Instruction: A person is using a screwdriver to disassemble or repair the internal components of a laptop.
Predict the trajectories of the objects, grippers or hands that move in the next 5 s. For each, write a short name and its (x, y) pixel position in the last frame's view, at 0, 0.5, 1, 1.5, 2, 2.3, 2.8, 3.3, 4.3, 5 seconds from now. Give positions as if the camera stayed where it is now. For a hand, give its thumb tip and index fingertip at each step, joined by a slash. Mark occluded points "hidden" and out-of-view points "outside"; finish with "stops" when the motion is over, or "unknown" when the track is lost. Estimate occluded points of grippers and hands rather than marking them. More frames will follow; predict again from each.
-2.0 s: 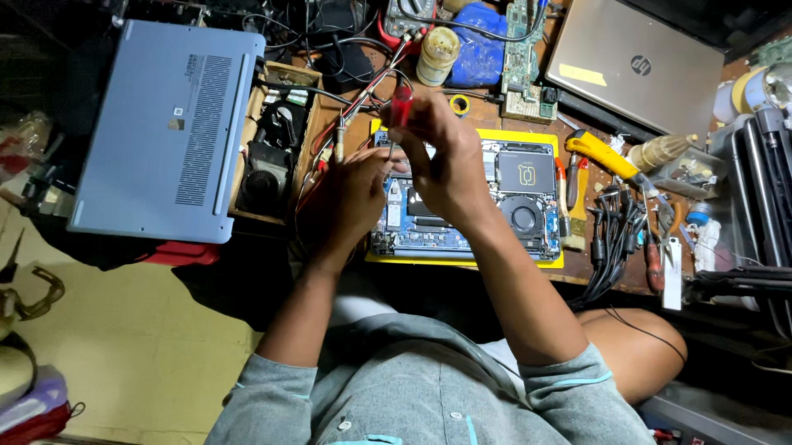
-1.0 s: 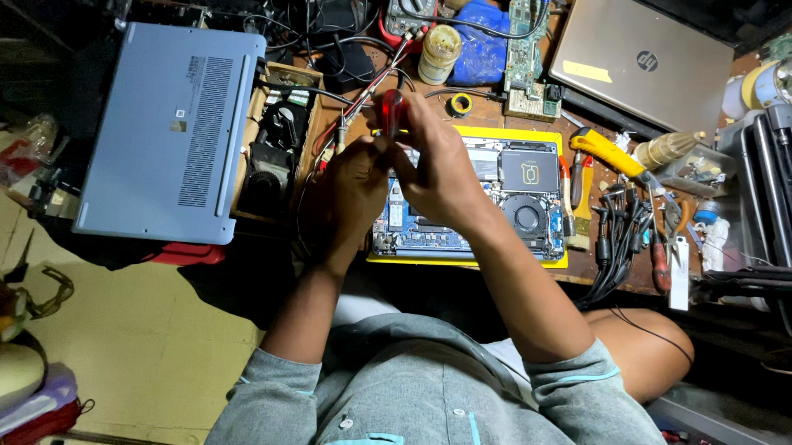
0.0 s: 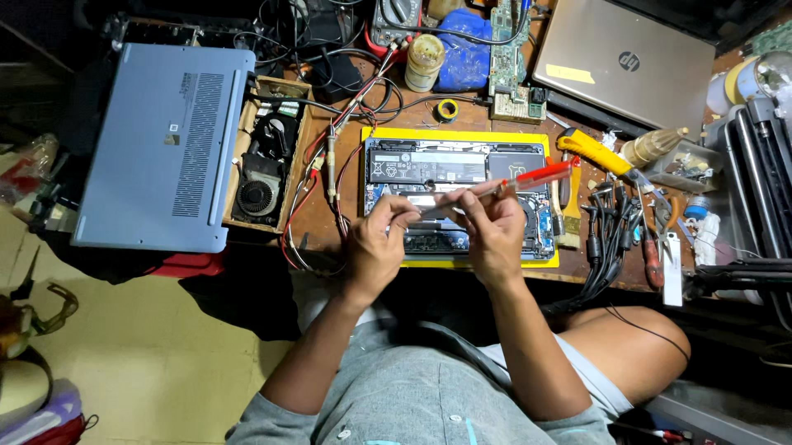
red-handled screwdriver: (507, 185) (524, 202) (521, 205) (510, 183) (421, 103) (406, 105) (380, 98) (373, 94) (367, 84) (364, 81)
left hand: (407, 214)/(411, 212) (393, 208)/(402, 215) (392, 210)/(400, 218) (383, 203)/(397, 212) (360, 183)/(365, 160) (362, 183)/(366, 163) (365, 131)/(372, 134) (375, 120)/(376, 113) (371, 119)/(371, 143) (373, 118)/(379, 123)
right hand: (464, 194)/(467, 193) (481, 197)/(483, 199) (480, 198)/(484, 202) (460, 184)/(466, 185) (396, 123)/(396, 120) (387, 122)/(391, 121) (369, 123)/(381, 124) (347, 107)/(384, 111) (353, 92)/(382, 92) (344, 84)/(377, 88)

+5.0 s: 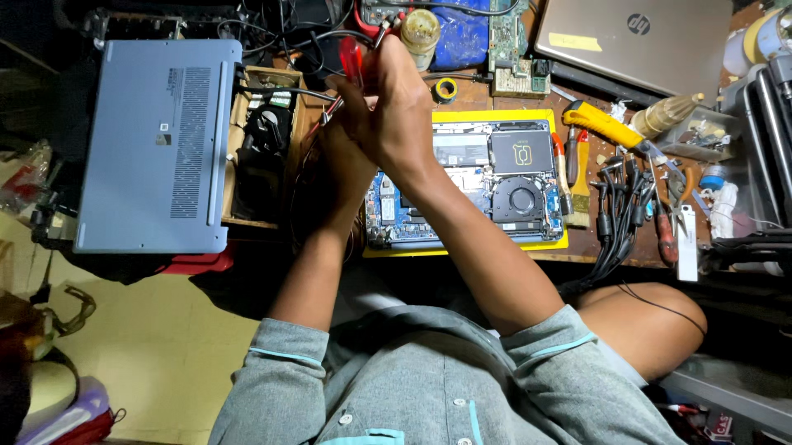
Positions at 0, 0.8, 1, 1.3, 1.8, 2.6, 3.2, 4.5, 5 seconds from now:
red-handled screwdriver: (354, 69) (398, 47) (483, 58) (496, 104) stops
laptop with exposed internals: (460, 185) (460, 185) (460, 185) (460, 185) (465, 187) (462, 182) (459, 166) (462, 173) (463, 175)
left hand: (368, 106)/(374, 111) (369, 116)/(384, 102) (388, 111)/(404, 99) (426, 101)/(433, 99) (394, 113)/(394, 111) (368, 149)/(372, 153) (370, 124)/(370, 115) (370, 142)/(364, 128) (375, 155)/(370, 133)
right hand: (334, 74)/(369, 75) (379, 57)/(387, 56) (485, 46)/(475, 47) (575, 119)/(573, 117) (539, 158)/(547, 159) (549, 118)/(559, 133) (557, 103)/(566, 113) (532, 133)/(561, 112) (524, 172)/(555, 141)

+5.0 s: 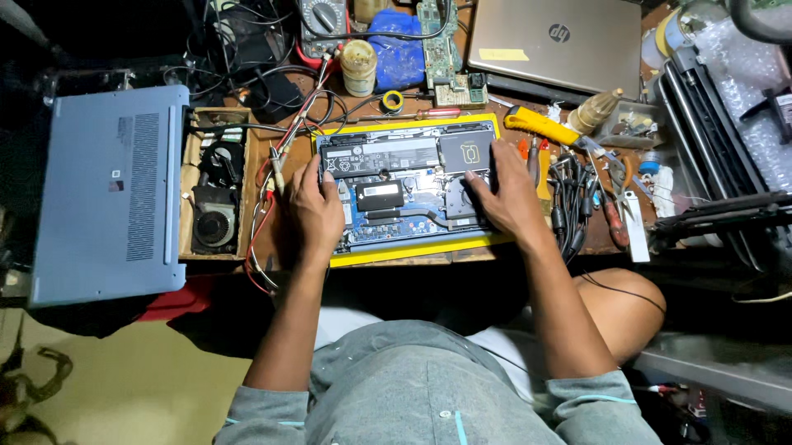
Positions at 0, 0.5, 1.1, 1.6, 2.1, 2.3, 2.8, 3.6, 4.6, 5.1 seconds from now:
red and white multimeter test leads: (278, 173) (278, 173) (269, 154) (259, 169) (271, 186) stops
left hand: (324, 177)/(318, 157) (315, 196)/(314, 188) (285, 162)/(281, 156) (301, 169)/(300, 160) (362, 213)/(341, 187) (363, 213)/(341, 186) (360, 215)/(341, 189) (360, 216)/(341, 192) (421, 189)/(418, 164) (426, 194)/(425, 181)
right hand: (466, 177)/(492, 145) (432, 168)/(449, 135) (353, 144)/(370, 136) (381, 149)/(385, 143) (468, 202)/(481, 171) (470, 201)/(484, 171) (471, 201)/(485, 173) (469, 201)/(485, 174) (439, 187)/(437, 179) (445, 185)/(447, 181)

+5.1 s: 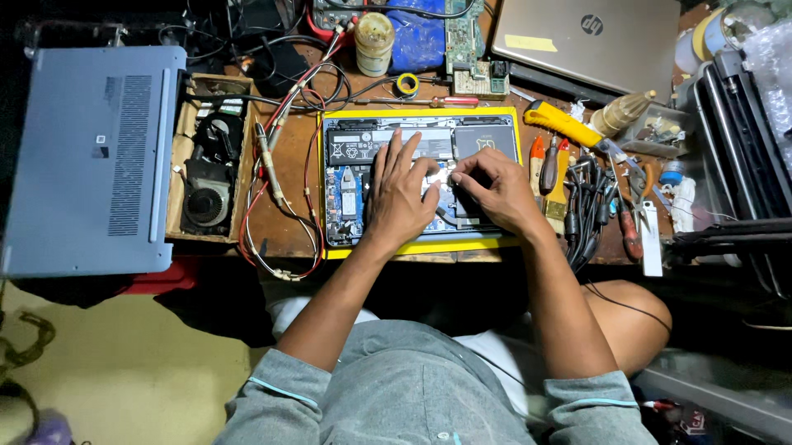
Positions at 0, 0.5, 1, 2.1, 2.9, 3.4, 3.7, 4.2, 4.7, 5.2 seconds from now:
left hand: (435, 187)/(434, 172) (440, 179)/(439, 180) (443, 177)/(441, 176) (435, 181)/(436, 171) (431, 182)/(430, 172) (431, 180)/(428, 168) (443, 183)/(425, 154) stops

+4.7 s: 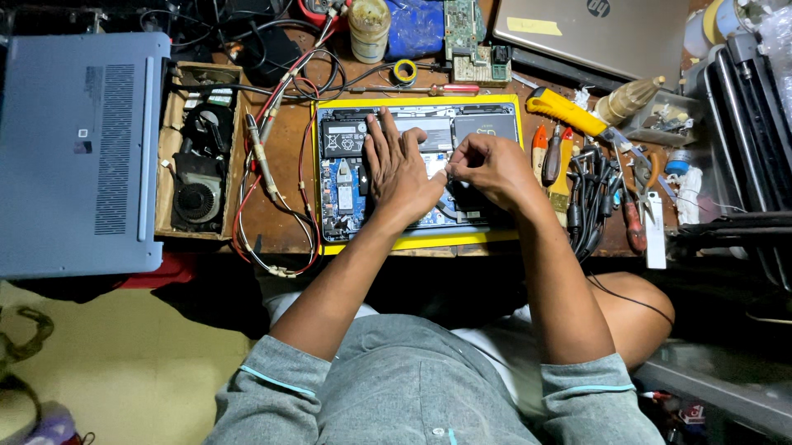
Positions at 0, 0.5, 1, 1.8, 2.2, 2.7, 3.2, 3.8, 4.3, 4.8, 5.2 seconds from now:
left hand: (444, 174)/(425, 142) (443, 174)/(425, 142) (430, 179)/(422, 146) (432, 180)/(422, 149) (432, 180)/(423, 151) (440, 178)/(423, 147) (441, 178)/(424, 136) (442, 177)/(424, 134) (435, 177)/(421, 138) (428, 174)/(417, 140) (433, 160)/(417, 133)
right hand: (451, 173)/(456, 168) (451, 171)/(454, 167) (458, 179)/(454, 173) (456, 174)/(458, 169) (457, 171)/(457, 168) (456, 171)/(460, 168) (452, 174)/(457, 167) (453, 175)/(461, 168) (457, 160)/(451, 148) (452, 160)/(455, 155) (456, 152)/(460, 149)

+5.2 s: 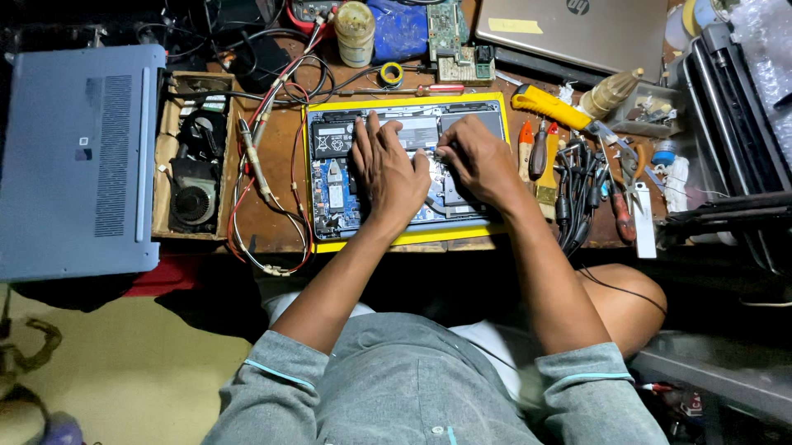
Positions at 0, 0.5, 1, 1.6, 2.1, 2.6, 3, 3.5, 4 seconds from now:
left hand: (418, 157)/(402, 131) (426, 152)/(429, 151) (421, 153)/(415, 134) (413, 157)/(409, 130) (430, 187)/(434, 160) (431, 185)/(433, 157) stops

